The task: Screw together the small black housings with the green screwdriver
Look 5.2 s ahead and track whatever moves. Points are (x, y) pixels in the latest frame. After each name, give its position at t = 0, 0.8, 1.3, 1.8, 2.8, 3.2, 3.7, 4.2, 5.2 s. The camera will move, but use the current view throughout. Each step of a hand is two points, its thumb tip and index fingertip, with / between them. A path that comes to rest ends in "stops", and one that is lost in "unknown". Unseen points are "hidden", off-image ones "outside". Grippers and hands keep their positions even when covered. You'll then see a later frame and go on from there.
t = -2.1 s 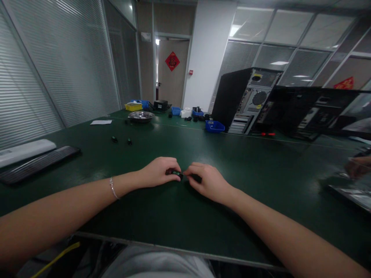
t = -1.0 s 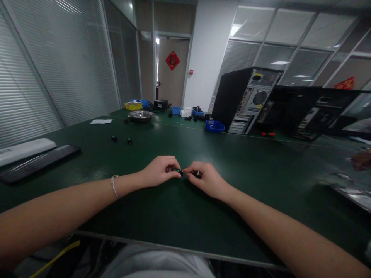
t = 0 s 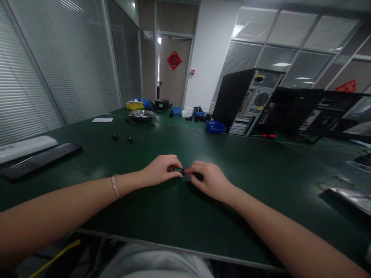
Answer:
left hand: (183, 177)/(183, 171) (183, 179)/(183, 173) (180, 176)/(183, 173) (181, 177)/(182, 173) (181, 179)/(182, 173) (181, 179)/(182, 172) (180, 179)/(181, 173) (182, 179)/(186, 167) (181, 181)/(185, 179)
right hand: (191, 176)/(185, 177) (187, 178)/(183, 179) (192, 173)/(188, 173) (192, 177)/(190, 177) (190, 174)/(187, 174) (193, 176)/(190, 178) (192, 176)/(189, 178) (186, 176)/(183, 177) (190, 168)/(188, 168)

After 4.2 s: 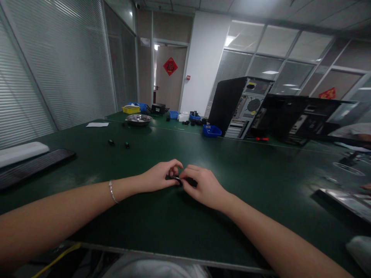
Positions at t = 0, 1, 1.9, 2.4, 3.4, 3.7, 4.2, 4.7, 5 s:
small black housing: (176, 181) (176, 182) (177, 178) (180, 187) stops
small dark-handled screwdriver: (191, 182) (195, 176) hidden hidden hidden hidden hidden hidden hidden
left hand: (180, 184)/(184, 172) (180, 187)/(183, 184) (177, 184)/(182, 180) (181, 201)/(191, 182) (182, 196)/(186, 180) (182, 196)/(187, 180) (184, 198)/(190, 179) stops
right hand: (184, 182)/(181, 182) (188, 173)/(186, 173) (175, 170)/(175, 168) (191, 179)/(188, 175) (191, 180)/(187, 178) (191, 177)/(188, 178) (191, 177)/(188, 174) (192, 175)/(187, 174) (190, 178)/(188, 173)

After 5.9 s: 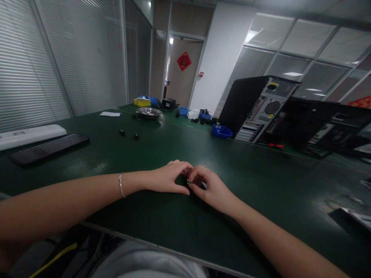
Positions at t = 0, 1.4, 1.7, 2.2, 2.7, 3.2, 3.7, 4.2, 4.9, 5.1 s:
small black housing: (185, 182) (187, 183) (186, 184) (187, 183) (189, 182) (185, 177) (184, 175) (185, 175) (180, 168) (181, 170)
tiny green circuit board: hidden hidden hidden (189, 181) (190, 181) hidden hidden hidden (181, 166) (182, 169)
left hand: (189, 196)/(195, 175) (189, 193)/(196, 175) (189, 193)/(195, 177) (185, 191)/(196, 174) (187, 183)/(191, 181) (184, 182)/(185, 179) (182, 173)/(184, 176) (182, 172)/(184, 176) (184, 174)/(186, 169) (185, 174)/(187, 170)
right hand: (192, 186)/(190, 183) (198, 188)/(186, 192) (197, 188)/(185, 191) (201, 177)/(193, 177) (199, 176)/(199, 171) (205, 177)/(199, 173) (203, 177)/(197, 173) (203, 179)/(193, 171) (197, 178)/(189, 172) (197, 179)/(189, 173)

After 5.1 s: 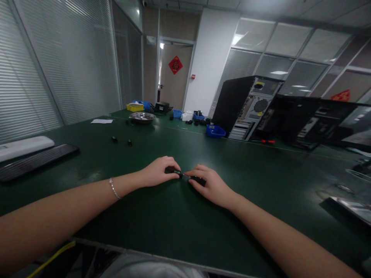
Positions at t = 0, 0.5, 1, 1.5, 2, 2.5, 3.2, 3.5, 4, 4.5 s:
small black housing: (176, 173) (177, 172) (178, 173) (180, 171) (178, 172) (179, 180) (181, 176) stops
right hand: (191, 181)/(184, 176) (191, 181)/(184, 175) (191, 181)/(180, 170) (191, 179)/(181, 168) (193, 178)/(185, 171) (194, 180)/(187, 175) (195, 178)/(189, 174) (194, 182)/(187, 178) (193, 182)/(185, 178) (191, 182)/(183, 179)

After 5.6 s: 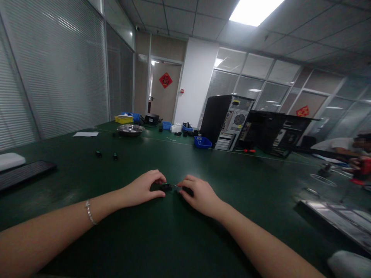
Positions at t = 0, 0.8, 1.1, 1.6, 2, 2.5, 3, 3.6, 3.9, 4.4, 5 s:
small black housing: (166, 188) (155, 205) (165, 201) (165, 200) stops
left hand: (166, 195)/(167, 186) (155, 205)/(159, 199) (169, 198)/(170, 193) (164, 217)/(171, 194) (167, 215)/(172, 195) (169, 212)/(171, 193) (170, 212)/(174, 180) stops
right hand: (181, 192)/(178, 189) (163, 187)/(162, 180) (173, 180)/(171, 177) (177, 180)/(176, 177) (177, 180)/(175, 180) (172, 191)/(169, 184) (168, 198)/(164, 193) (167, 199)/(162, 192) (166, 199)/(162, 193) (167, 199)/(163, 193) (170, 202)/(166, 194)

